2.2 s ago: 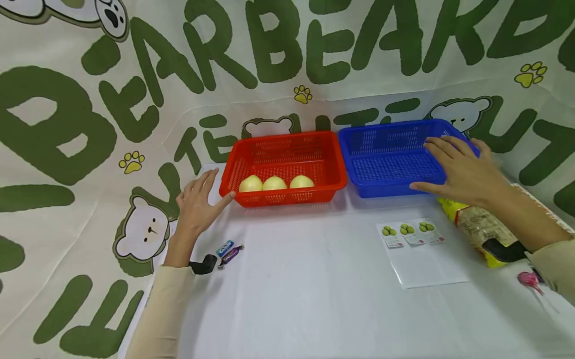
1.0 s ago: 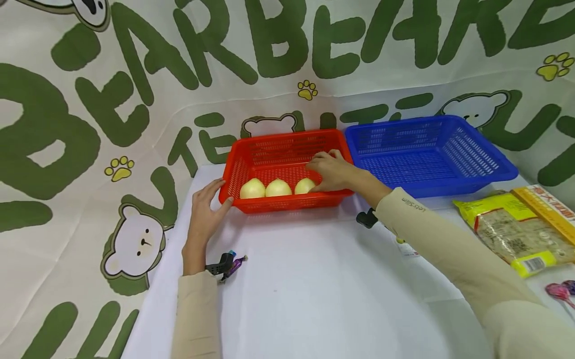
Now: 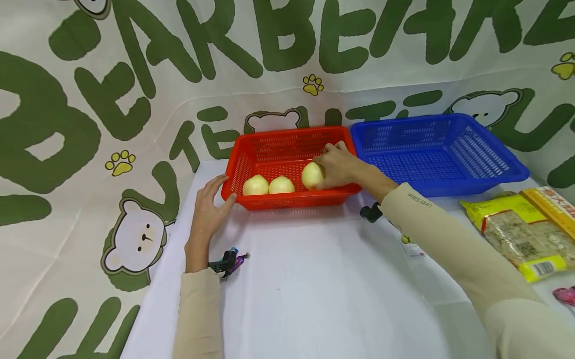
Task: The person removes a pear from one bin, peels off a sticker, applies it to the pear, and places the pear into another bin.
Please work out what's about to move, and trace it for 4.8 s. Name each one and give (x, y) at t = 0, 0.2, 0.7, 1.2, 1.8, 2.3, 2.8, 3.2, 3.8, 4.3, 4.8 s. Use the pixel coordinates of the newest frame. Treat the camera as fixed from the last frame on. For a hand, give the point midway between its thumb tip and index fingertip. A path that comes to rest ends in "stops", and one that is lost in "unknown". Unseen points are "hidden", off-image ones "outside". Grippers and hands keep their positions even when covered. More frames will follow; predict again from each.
pale yellow pear: (314, 176) (323, 168) (345, 195) (350, 237) (346, 243) (353, 245) stops
white sticker with pear picture: (411, 245) (411, 245) (411, 245) (411, 245) (411, 245) (411, 245) (411, 245) (411, 245) (420, 207) (379, 221) (353, 222)
left hand: (224, 186) (223, 186) (224, 185) (224, 185) (224, 185) (225, 184) (361, 224) (420, 278) (423, 274) (372, 234) (342, 226)
right hand: (309, 177) (318, 171) (341, 198) (345, 239) (343, 246) (356, 243) (412, 244) (422, 254) (433, 214) (399, 231) (361, 226)

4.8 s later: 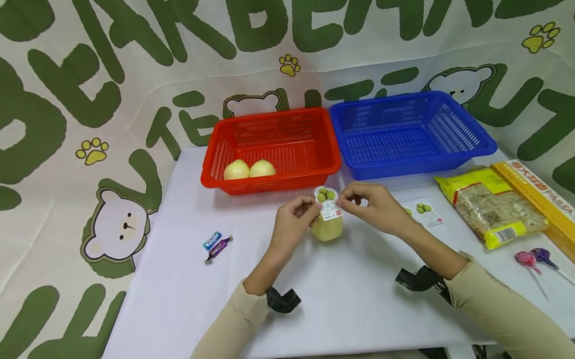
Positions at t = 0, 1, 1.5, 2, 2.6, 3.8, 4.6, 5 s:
pale yellow pear: (327, 223) (327, 223) (330, 227) (332, 228) (332, 228) (334, 229) (345, 183) (365, 115)
white sticker with pear picture: (328, 202) (327, 212) (329, 217) (331, 218) (332, 226) (334, 223) (342, 174) (361, 103)
left hand: (316, 206) (317, 207) (322, 221) (324, 215) (323, 211) (331, 228) (341, 181) (360, 111)
right hand: (334, 205) (327, 214) (327, 220) (326, 215) (324, 214) (344, 213) (483, 143) (481, 143)

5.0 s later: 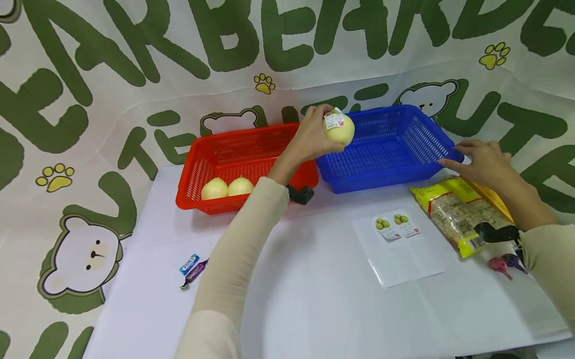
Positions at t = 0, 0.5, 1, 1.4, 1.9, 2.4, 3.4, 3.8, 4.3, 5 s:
pale yellow pear: (339, 130) (345, 138) (337, 149) stops
white sticker with pear picture: (334, 119) (346, 128) (339, 136) (333, 143) stops
left hand: (334, 126) (341, 132) (335, 143) (320, 121) (253, 153) (202, 177) (175, 195) stops
right hand: (449, 154) (446, 155) (447, 154) (447, 154) (450, 154) (451, 155) (319, 159) (261, 168) (236, 183) (235, 186)

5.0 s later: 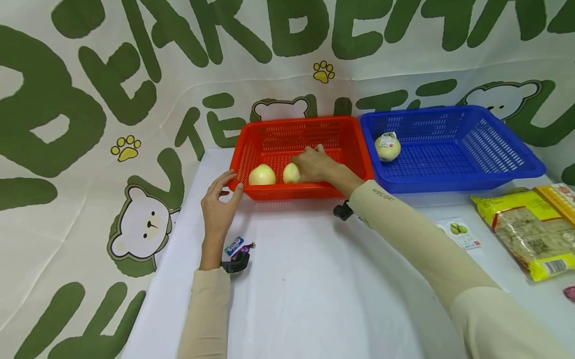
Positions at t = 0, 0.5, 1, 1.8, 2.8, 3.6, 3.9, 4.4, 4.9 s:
pale yellow pear: (294, 175) (323, 158) (355, 205) (359, 238) (378, 236) (378, 236) (378, 236) (386, 231) (362, 238)
left hand: (231, 179) (231, 178) (232, 179) (232, 178) (307, 186) (440, 259) (439, 268) (438, 279) (426, 277)
right hand: (284, 175) (314, 161) (347, 208) (351, 241) (422, 236) (457, 245) (448, 240) (376, 231) (345, 236)

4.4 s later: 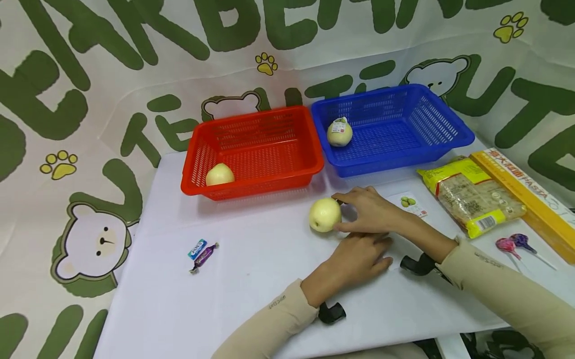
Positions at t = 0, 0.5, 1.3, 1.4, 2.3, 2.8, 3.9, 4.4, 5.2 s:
pale yellow pear: (325, 215) (303, 225) (313, 223) (313, 223) (313, 223) (313, 223) (316, 222) (318, 225) (318, 228)
white sticker with pear picture: (391, 211) (391, 211) (391, 211) (392, 211) (352, 196) (323, 196) (317, 209) (319, 217) (323, 226)
left hand: (388, 253) (378, 253) (388, 243) (389, 243) (348, 204) (312, 200) (309, 204) (311, 217) (315, 217)
right hand: (328, 216) (299, 225) (390, 219) (395, 219) (361, 205) (327, 199) (319, 212) (317, 215) (317, 218)

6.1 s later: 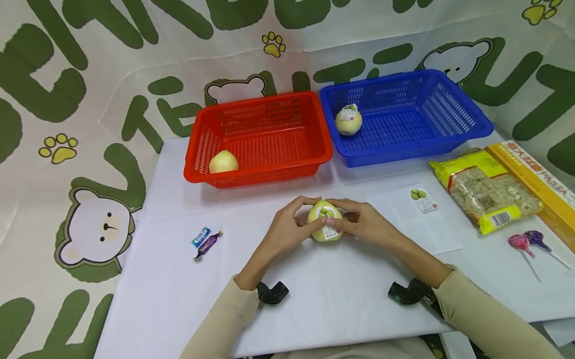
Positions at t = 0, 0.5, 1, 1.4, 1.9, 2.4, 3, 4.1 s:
pale yellow pear: (325, 220) (326, 221) (327, 222) (334, 173) (377, 100) (379, 110) (376, 121) (376, 121)
white sticker with pear picture: (328, 221) (330, 222) (331, 220) (335, 170) (379, 94) (382, 105) (380, 114) (380, 114)
left hand: (320, 213) (319, 223) (323, 221) (330, 170) (372, 96) (376, 105) (380, 92) (184, 165)
right hand: (321, 212) (326, 221) (340, 211) (439, 128) (475, 126) (475, 127) (475, 125) (465, 121)

